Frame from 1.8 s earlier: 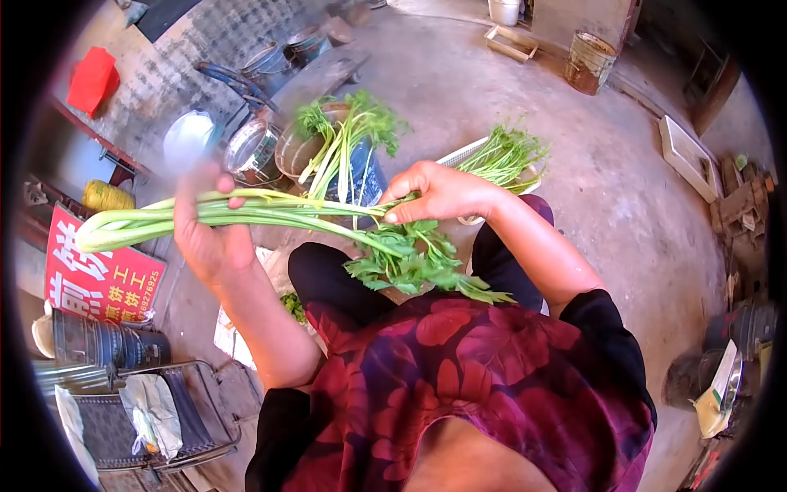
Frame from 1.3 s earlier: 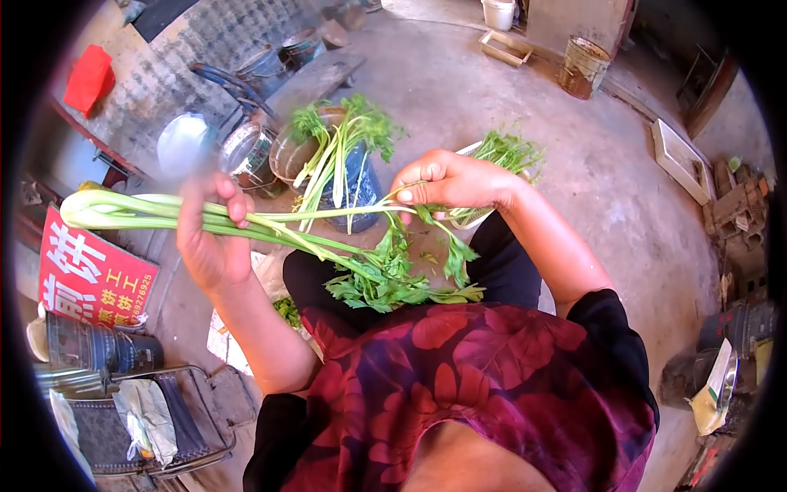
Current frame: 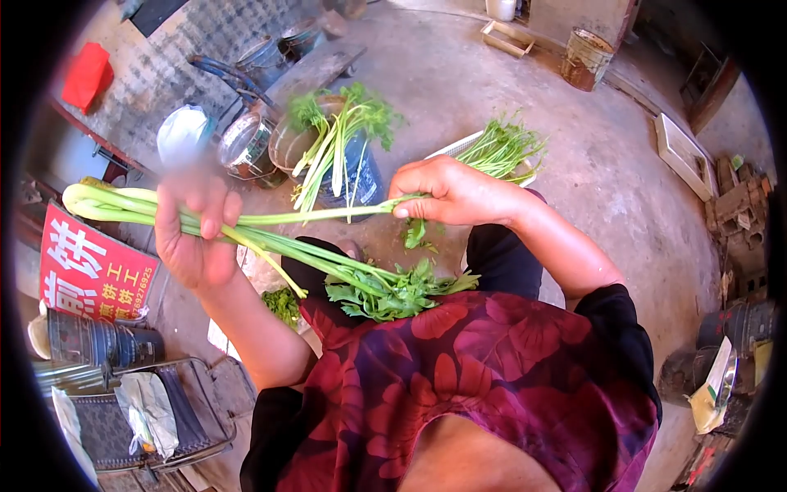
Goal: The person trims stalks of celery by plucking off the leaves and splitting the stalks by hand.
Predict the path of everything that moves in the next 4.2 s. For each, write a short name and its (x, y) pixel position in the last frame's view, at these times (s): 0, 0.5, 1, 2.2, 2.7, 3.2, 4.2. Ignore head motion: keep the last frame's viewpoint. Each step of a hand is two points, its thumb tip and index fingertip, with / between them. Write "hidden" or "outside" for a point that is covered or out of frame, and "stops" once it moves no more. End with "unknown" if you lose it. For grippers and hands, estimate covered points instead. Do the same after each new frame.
bunch of celery: (246, 231) (244, 244) (226, 224) (222, 158) (262, 191) (266, 180) (287, 183)
left hand: (158, 189)/(176, 199) (157, 189)/(177, 205) (148, 171)/(162, 182) (131, 131)/(156, 136) (233, 174)/(249, 171) (245, 153)/(257, 158) (259, 153)/(279, 137)
right hand: (398, 218)/(399, 211) (403, 228)/(386, 227) (382, 204)/(378, 197) (332, 199)/(339, 117) (313, 221)/(331, 216) (387, 81)/(381, 83) (432, 138)/(422, 127)

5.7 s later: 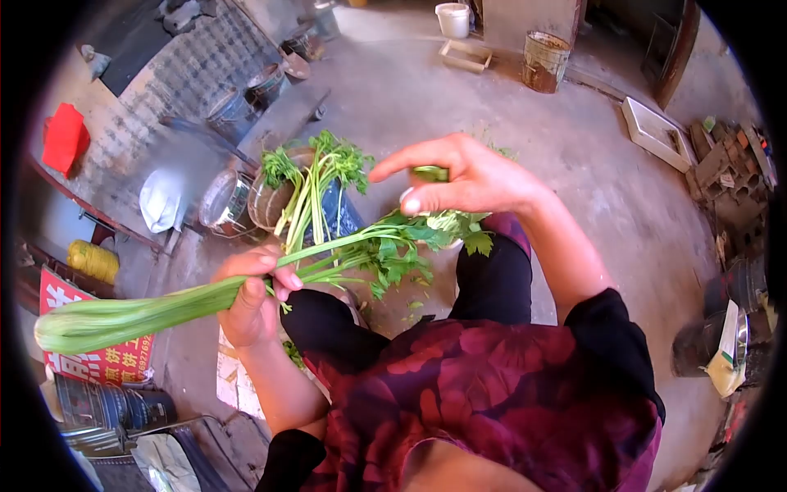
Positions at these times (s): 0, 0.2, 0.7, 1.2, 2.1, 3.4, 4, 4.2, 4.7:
bunch of celery: (277, 273) (282, 281) (291, 282) (242, 264) (245, 267) (235, 271) (236, 270) (243, 276) (243, 285)
left hand: (248, 290)/(270, 263) (251, 295)/(275, 273) (233, 268)/(251, 271) (233, 257)/(257, 252) (198, 262)/(216, 245) (209, 258)/(227, 245) (153, 270)/(172, 258) (153, 272)/(171, 262) (147, 279)/(163, 271)
right hand: (406, 208)/(387, 180) (405, 257)/(377, 243) (384, 277)/(374, 276) (384, 241)/(376, 239) (333, 225)/(314, 209) (337, 219)/(333, 227) (413, 150)/(402, 135) (388, 222)/(371, 210) (388, 246)/(380, 239)

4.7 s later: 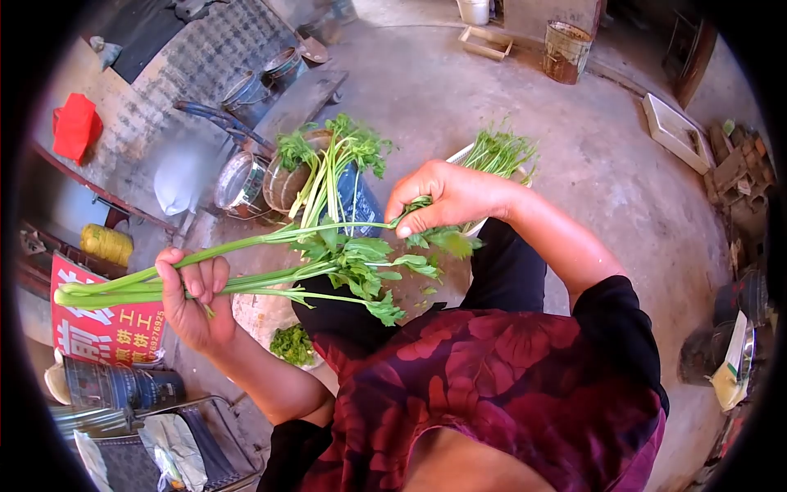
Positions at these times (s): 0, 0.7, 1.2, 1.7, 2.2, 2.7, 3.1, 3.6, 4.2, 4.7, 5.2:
bunch of celery: (252, 271) (223, 270) (228, 259) (212, 266) (205, 258) (248, 257) (260, 256) (260, 258) (262, 259) (256, 263) (251, 265)
left hand: (156, 264)/(172, 257) (127, 289)/(142, 277) (145, 263)/(162, 249) (131, 275)/(143, 260) (130, 266)/(143, 247) (181, 231)/(201, 215) (193, 222)/(206, 214) (197, 216)/(213, 213) (195, 216)/(207, 213) (184, 226)/(198, 219) (173, 240)/(189, 231)
right hand: (401, 234)/(394, 226) (439, 174)/(433, 182) (334, 187)/(321, 155) (385, 192)/(385, 189) (430, 116)/(422, 114) (351, 250)/(343, 241) (347, 251)/(340, 247) (349, 231)/(345, 233) (361, 237)/(363, 229) (368, 252)/(355, 234) (365, 234)/(350, 229)

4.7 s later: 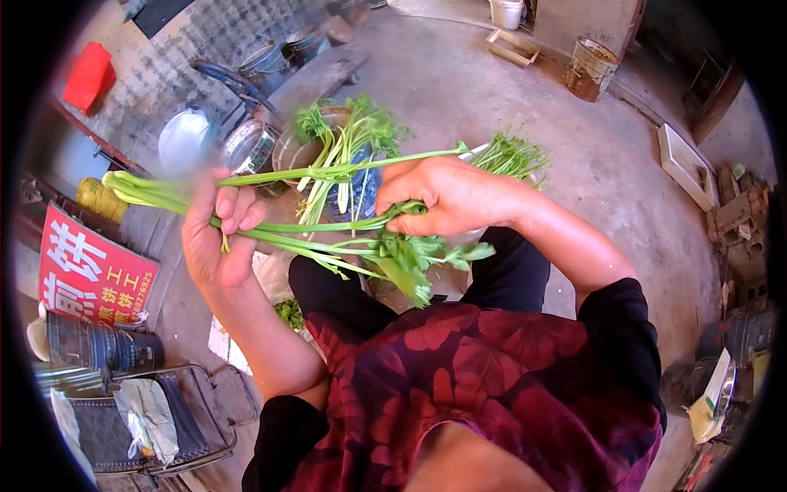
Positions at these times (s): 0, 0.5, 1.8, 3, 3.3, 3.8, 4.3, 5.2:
bunch of celery: (277, 228) (271, 229) (255, 222) (227, 223) (210, 227) (216, 225) (209, 219) (210, 218)
left hand: (198, 177)/(217, 171) (185, 190)/(205, 183) (173, 191)/(195, 177) (202, 180)/(212, 176) (197, 182)/(212, 176) (213, 182)/(226, 176) (217, 175)/(230, 171) unknown
right hand: (399, 232)/(386, 212) (398, 213)/(382, 205) (390, 210)/(367, 174) (360, 231)/(365, 215) (360, 235)/(363, 212) (376, 220)/(368, 213) (359, 221)/(364, 195) (372, 207)/(367, 192)

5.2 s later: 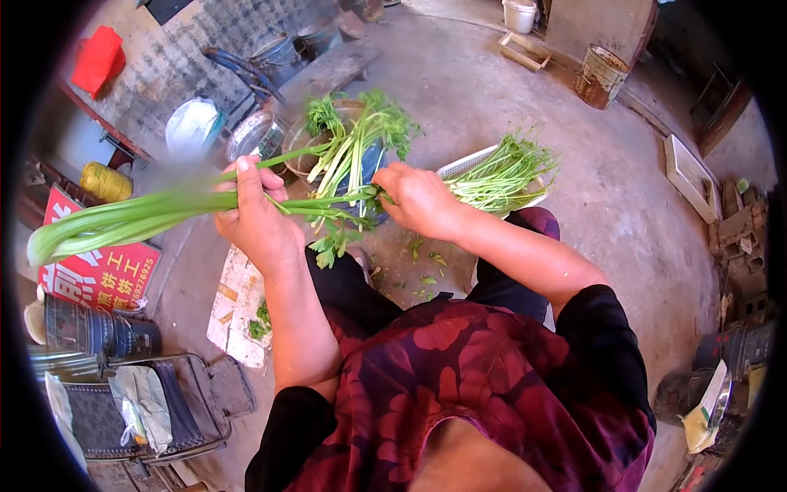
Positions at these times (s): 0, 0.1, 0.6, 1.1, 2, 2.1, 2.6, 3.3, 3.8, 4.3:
bunch of celery: (221, 200) (221, 200) (179, 232) (221, 221) (208, 215) (217, 210) (263, 209) (264, 200) (262, 198) (297, 208)
right hand: (388, 198)/(384, 183) (393, 192)/(392, 182) (459, 173)/(462, 178) (473, 128)/(469, 126) (446, 154)/(444, 156) (447, 151)/(441, 151) (390, 210)/(367, 175) (369, 204)/(362, 194) (420, 160)/(409, 161) (416, 204)/(402, 192)

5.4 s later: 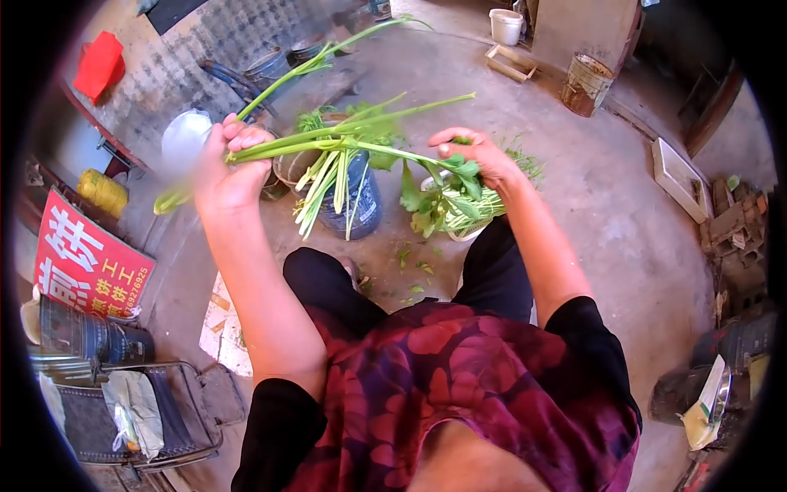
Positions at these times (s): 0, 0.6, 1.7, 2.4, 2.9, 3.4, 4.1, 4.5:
bunch of celery: (295, 143) (296, 158) (295, 163) (293, 174) (280, 170) (291, 175) (267, 185) (260, 181)
left hand: (219, 122)/(227, 120) (218, 138)/(231, 135) (216, 135)/(223, 133) (212, 141)/(212, 149) (198, 146)/(205, 142) (201, 147)/(215, 140) (187, 152)/(203, 142) (175, 153)/(192, 143)
right hand: (442, 148)/(434, 142) (398, 179)/(397, 190) (415, 240)/(412, 237) (407, 231)/(397, 233) (425, 214)/(419, 214) (460, 194)/(446, 174) (396, 227)/(391, 224) (427, 205)/(425, 207)

